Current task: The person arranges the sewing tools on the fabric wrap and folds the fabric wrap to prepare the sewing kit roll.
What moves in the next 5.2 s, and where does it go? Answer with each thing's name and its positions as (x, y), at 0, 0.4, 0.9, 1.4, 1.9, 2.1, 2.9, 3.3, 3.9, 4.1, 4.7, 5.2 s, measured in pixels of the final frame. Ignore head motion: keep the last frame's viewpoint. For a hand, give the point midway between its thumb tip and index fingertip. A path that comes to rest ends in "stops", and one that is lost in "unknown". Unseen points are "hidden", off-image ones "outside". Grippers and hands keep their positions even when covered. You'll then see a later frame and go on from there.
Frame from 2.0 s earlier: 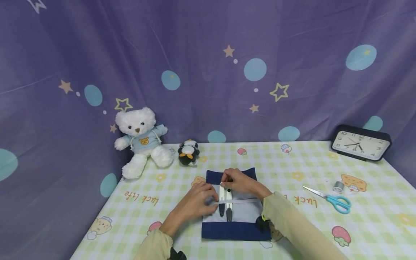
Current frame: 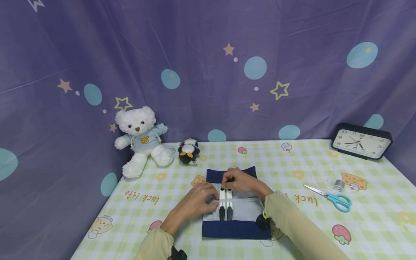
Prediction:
blue-handled scissors: (330, 197) (330, 197) (330, 197) (330, 197) (330, 197) (330, 197) (330, 197) (330, 197) (333, 197) (333, 196) (331, 190) (319, 187)
left hand: (214, 202) (214, 202) (212, 201) (203, 201) stops
right hand: (217, 187) (217, 182) (230, 175) (265, 175) (316, 178) (333, 183) (338, 198) (338, 199) (341, 199) (341, 198) (340, 187) (327, 180)

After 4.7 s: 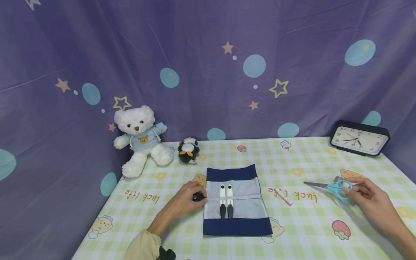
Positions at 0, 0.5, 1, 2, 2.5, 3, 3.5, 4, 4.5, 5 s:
blue-handled scissors: (331, 187) (318, 184) (299, 175) (275, 175) (269, 176) (265, 177) (260, 179) (256, 180) (250, 180) (245, 183)
right hand: (339, 184) (326, 177) (307, 167) (281, 164) (275, 165) (270, 166) (264, 166) (256, 165) (250, 166) (242, 168)

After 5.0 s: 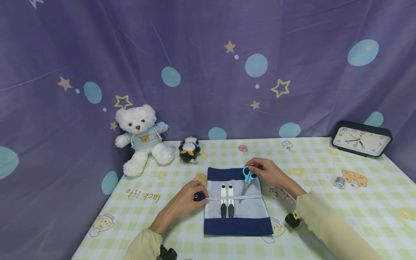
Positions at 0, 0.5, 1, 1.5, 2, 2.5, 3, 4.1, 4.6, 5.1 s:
blue-handled scissors: (246, 183) (244, 186) (243, 189) (242, 194) (241, 196) stops
right hand: (243, 167) (240, 171) (237, 174) (235, 178) (233, 181) (234, 181) (234, 183) (235, 185) (237, 184) (233, 185)

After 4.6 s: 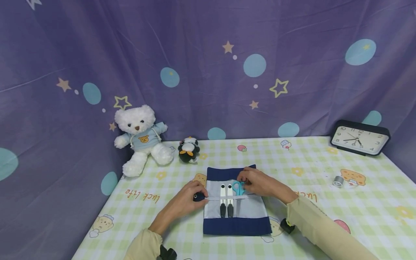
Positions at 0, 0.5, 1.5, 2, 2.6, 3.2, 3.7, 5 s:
right hand: (236, 183) (232, 185) (230, 188) (237, 180) (264, 178) (272, 189) (272, 190) (276, 183)

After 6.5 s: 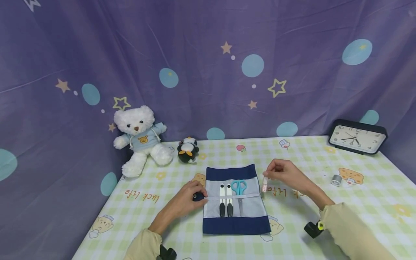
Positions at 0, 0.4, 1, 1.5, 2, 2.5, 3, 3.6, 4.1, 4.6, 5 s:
small pink seam ripper: (265, 183) (252, 184) (235, 183) (222, 184) (215, 187) (213, 188) (212, 188) (211, 189) (210, 189) (210, 191) (210, 195)
right hand: (261, 175) (248, 175) (231, 174) (220, 176) (212, 180) (209, 181) (208, 180) (206, 182) (205, 182) (205, 183) (204, 186)

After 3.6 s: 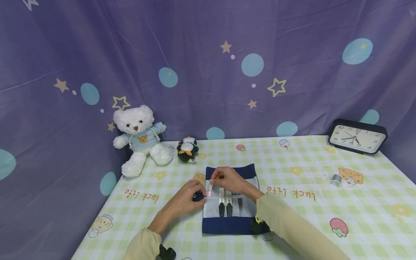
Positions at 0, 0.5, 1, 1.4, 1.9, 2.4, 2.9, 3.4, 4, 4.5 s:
small pink seam ripper: (211, 188) (210, 189) (210, 191) (209, 195) (209, 195) (209, 196) (209, 197) stops
right hand: (206, 182) (205, 182) (204, 183) (204, 186) (204, 186) (205, 187) (205, 188) stops

